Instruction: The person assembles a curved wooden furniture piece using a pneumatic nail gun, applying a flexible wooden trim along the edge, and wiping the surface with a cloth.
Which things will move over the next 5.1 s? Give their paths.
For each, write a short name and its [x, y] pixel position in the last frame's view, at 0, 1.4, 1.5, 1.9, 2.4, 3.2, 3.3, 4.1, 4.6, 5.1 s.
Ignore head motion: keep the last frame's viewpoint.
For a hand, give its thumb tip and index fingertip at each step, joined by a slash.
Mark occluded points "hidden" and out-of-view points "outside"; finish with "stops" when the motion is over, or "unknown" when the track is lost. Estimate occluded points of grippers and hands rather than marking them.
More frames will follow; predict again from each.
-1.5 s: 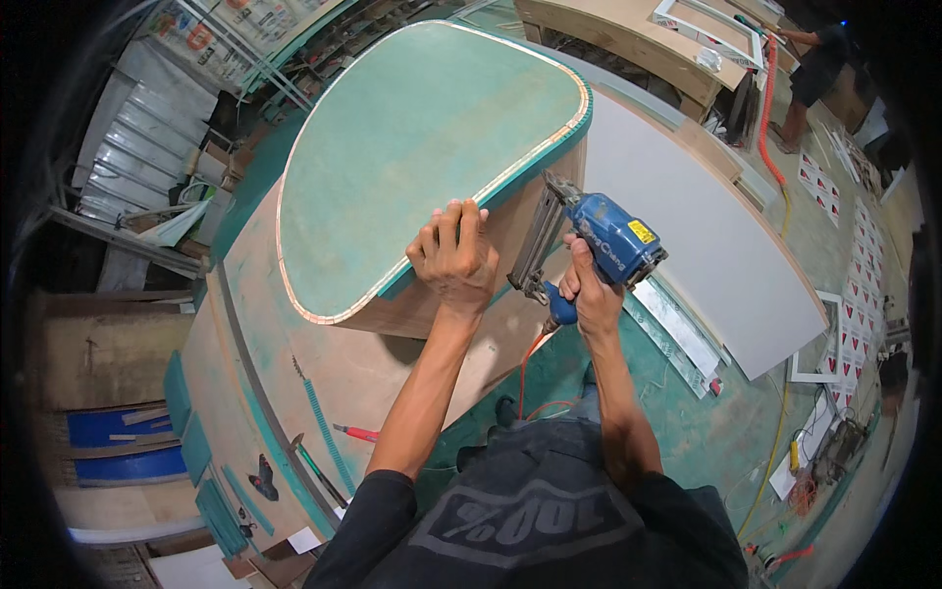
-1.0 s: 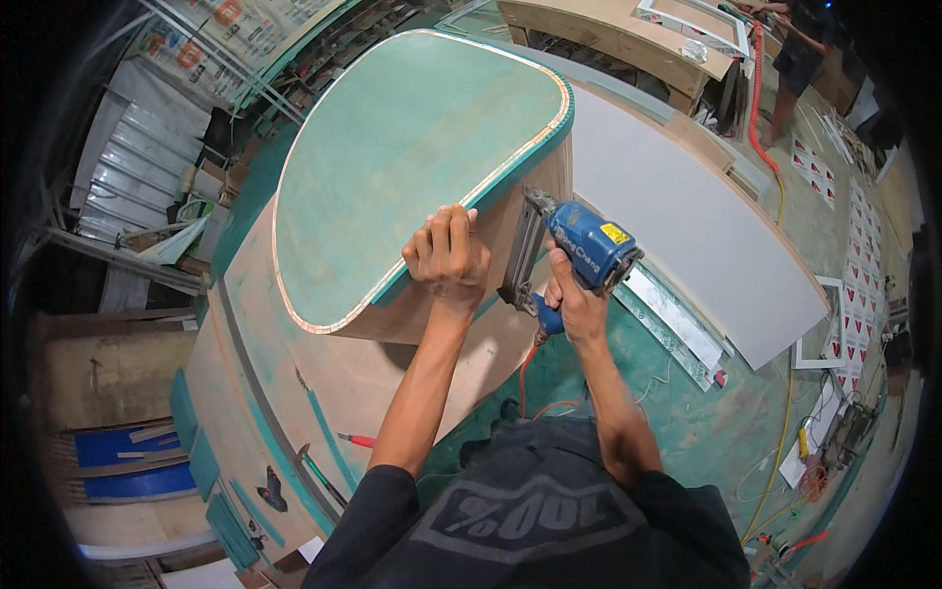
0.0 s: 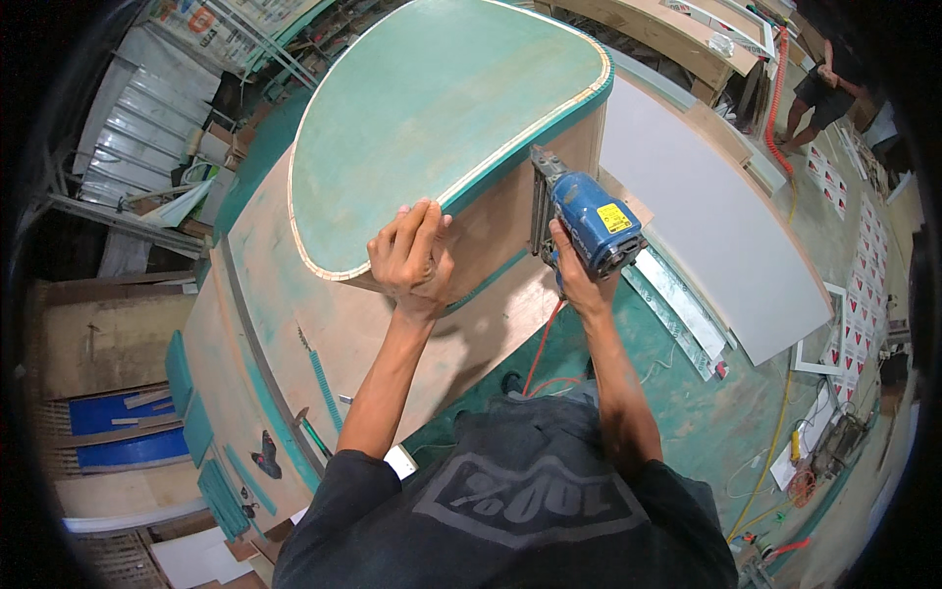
blue pneumatic nail gun: [584, 221] [518, 277] [517, 278] [488, 297] [472, 311] [608, 376] [618, 369] [676, 301] [603, 295] [430, 365]
left hand: [438, 222]/[436, 206] [416, 243]/[415, 229] [416, 244]/[415, 229] [417, 243]/[411, 222] [343, 261]/[335, 246] [504, 202]/[487, 165] [536, 179]/[516, 141] [575, 145]/[567, 103] [418, 264]/[386, 236] [407, 430]/[413, 442]
right hand: [550, 231]/[565, 222] [490, 284]/[504, 276] [488, 285]/[502, 277] [463, 301]/[481, 290] [447, 315]/[465, 307] [592, 370]/[599, 369] [603, 364]/[609, 362] [656, 303]/[658, 299] [592, 303]/[589, 299] [437, 371]/[444, 364]

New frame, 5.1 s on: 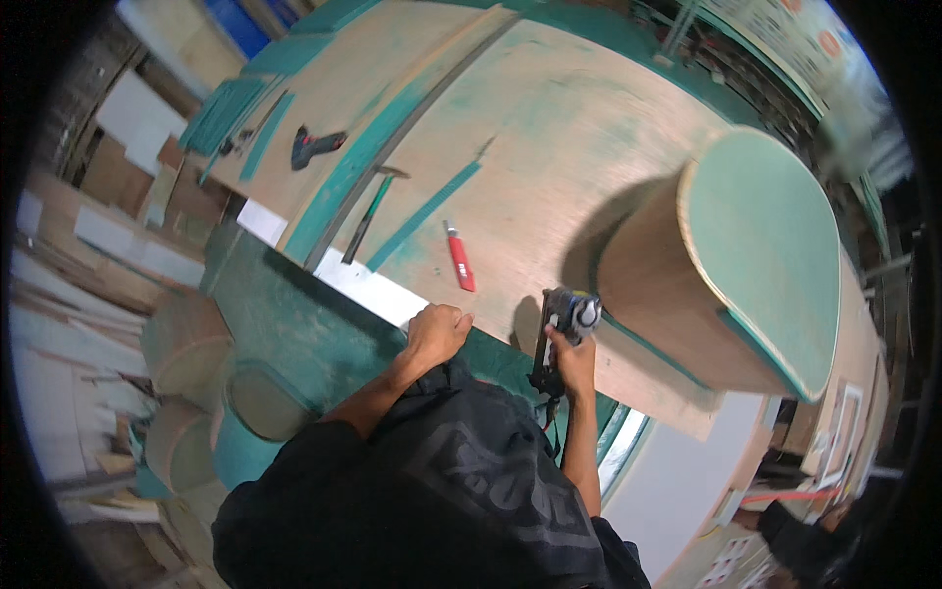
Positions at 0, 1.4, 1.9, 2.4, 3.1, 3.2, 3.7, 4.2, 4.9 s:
blue pneumatic nail gun: [564, 324] [530, 239] stops
green kerfed flexible trim strip: [422, 215] [477, 284] [553, 302] [651, 242] [668, 230] [668, 228] [667, 226] [669, 221] [672, 217]
left hand: [468, 317]/[454, 326] [431, 304]/[435, 305] [436, 225]/[456, 250] [583, 125]/[584, 132] [689, 154]/[688, 151] [687, 154]/[686, 150] [687, 149]/[687, 144] [696, 145]/[695, 142] [694, 141]/[693, 141]
right hand: [550, 326]/[556, 328] [520, 249]/[493, 253] [646, 335]/[638, 321] [704, 338]/[691, 312] [705, 329]/[683, 315] [706, 326]/[682, 317] [718, 314]/[684, 305] [710, 299]/[677, 299] [716, 300]/[685, 304]

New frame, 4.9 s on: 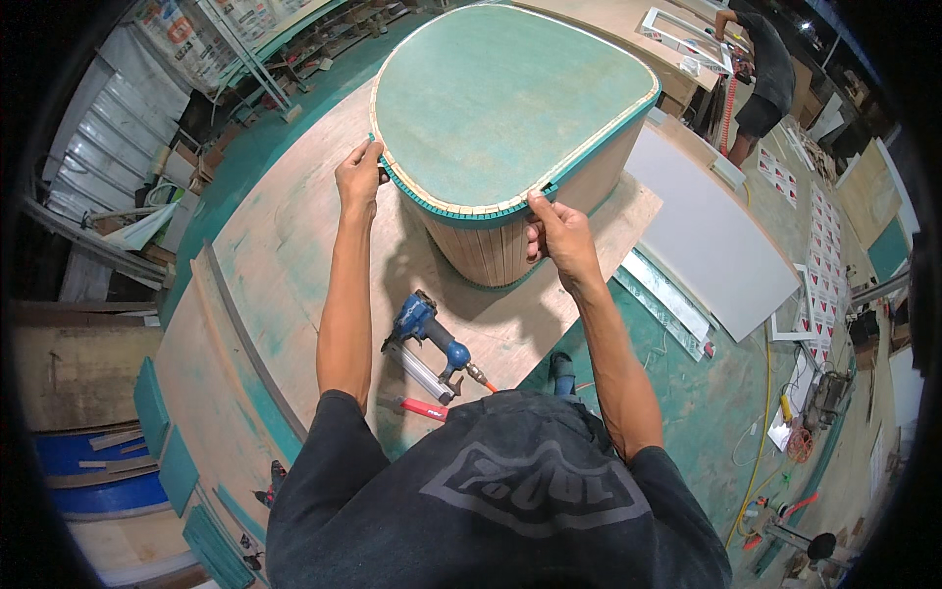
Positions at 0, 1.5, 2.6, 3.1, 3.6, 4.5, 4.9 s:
green kerfed flexible trim strip: [445, 214] [446, 213] [432, 358] [363, 420] [376, 413] stops
left hand: [377, 142]/[377, 141] [375, 142]/[376, 141] [348, 328]/[341, 325] [298, 395]/[299, 401] [331, 237]/[343, 247] [346, 202]/[340, 221] [342, 205]/[348, 215]
right hand: [538, 188]/[532, 219] [544, 178]/[537, 219] [518, 366]/[516, 370] [499, 415]/[487, 406] [699, 382]/[700, 383] [728, 346]/[723, 348] [690, 276]/[681, 279]

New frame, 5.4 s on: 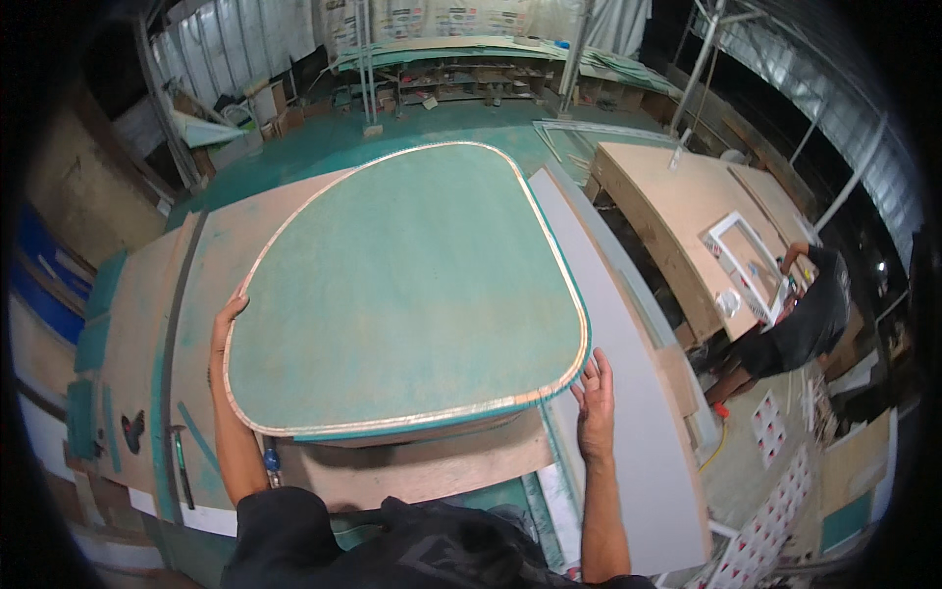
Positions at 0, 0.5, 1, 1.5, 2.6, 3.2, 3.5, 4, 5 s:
curved wooden furniture piece with green top: [412, 297] [409, 307] [424, 347] [449, 336] [396, 326] [401, 301] stops
left hand: [242, 299]/[254, 280] [241, 322]/[244, 297] [335, 491]/[302, 466] [520, 478]/[486, 481] [380, 438]/[333, 430] [461, 499]/[445, 489] outside [432, 587]/outside [216, 438]/[209, 442]
right hand: [598, 377]/[599, 353] [597, 342]/[595, 314] [581, 235]/[558, 231] [564, 224]/[529, 228] [546, 313]/[520, 301] [857, 502]/[857, 502] unknown

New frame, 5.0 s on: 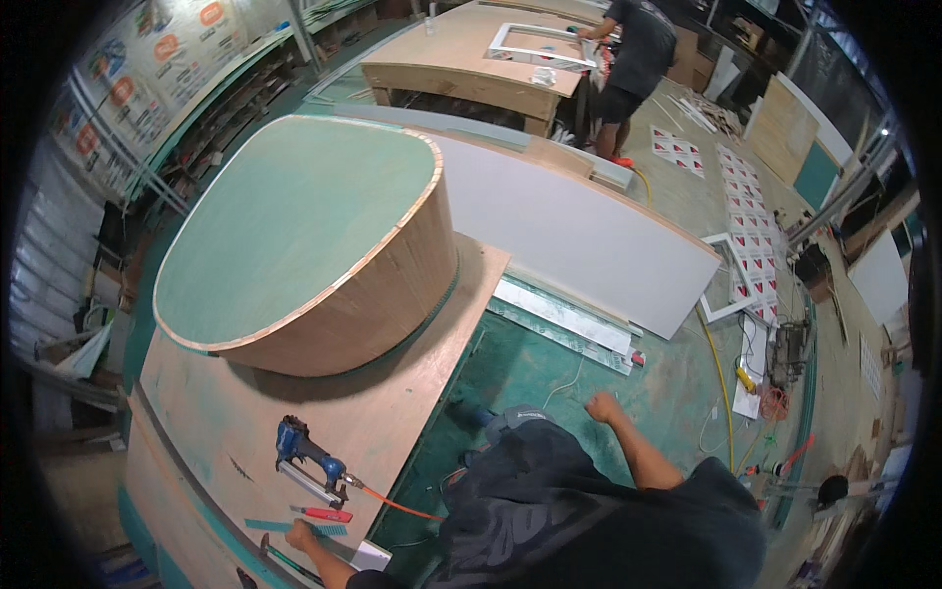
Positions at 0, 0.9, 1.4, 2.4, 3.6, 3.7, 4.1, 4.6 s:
green kerfed flexible trim strip: [294, 527] [296, 449] [515, 83] [492, 146] [499, 148] [496, 140] [512, 126] [477, 174]
white plastic glue bag: [545, 77] [545, 77] [545, 77] [545, 77] [545, 82] [547, 84] [592, 97] [599, 217]
left hand: [291, 517]/[292, 529] [256, 432]/[251, 433] [525, 116]/[480, 105] [484, 153]/[477, 161] [498, 147]/[484, 159] [493, 139]/[484, 151] [518, 137]/[501, 142] [469, 158]/[454, 163]
right hand: [579, 405]/[586, 406] [612, 309]/[611, 312] [593, 330]/[592, 339] [563, 123]/[570, 127] [548, 89]/[557, 87] [555, 90]/[559, 92] [594, 94]/[581, 92] [575, 202]/[567, 219]

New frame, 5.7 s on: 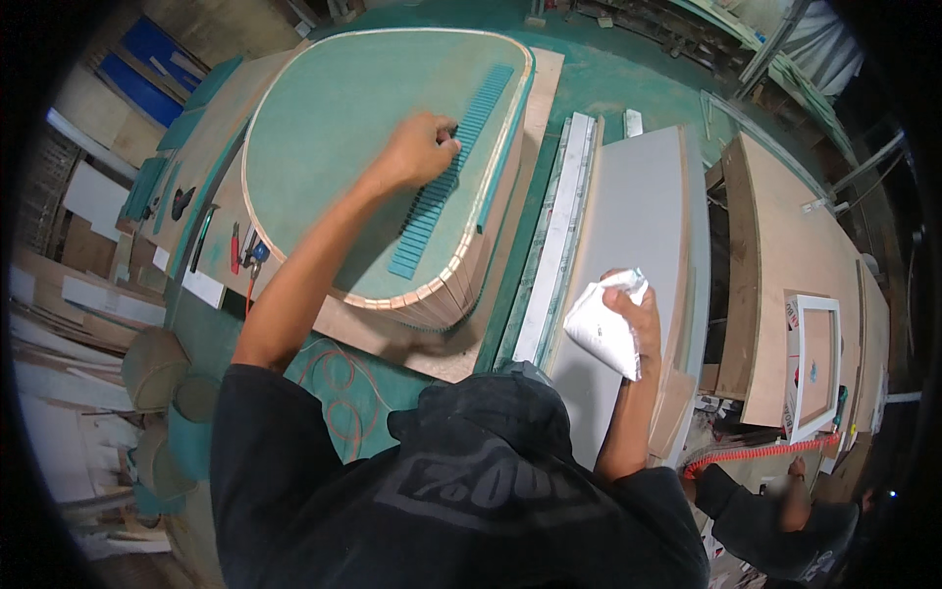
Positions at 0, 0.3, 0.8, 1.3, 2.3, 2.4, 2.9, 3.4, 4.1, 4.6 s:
white plastic glue bag: [606, 324] [585, 277] [551, 276] [593, 166] [569, 100] [568, 98] [565, 95] [566, 127] [526, 212] [511, 299]
left hand: [459, 145]/[456, 126] [523, 272]/[512, 198] [518, 266]/[540, 270] [449, 266]/[433, 198] [431, 303]/[435, 258] [429, 303]/[432, 258] [431, 304]/[432, 259] [429, 304]/[431, 256] [422, 292]/[425, 247] [418, 290]/[418, 244]
right hand: [609, 294]/[604, 283] [588, 229]/[585, 225] [559, 267]/[553, 234] [580, 131]/[576, 135] [538, 79]/[542, 84] [542, 80]/[543, 85] [534, 77]/[539, 81] [533, 101]/[547, 101] [495, 185]/[499, 189] [485, 271]/[489, 270]

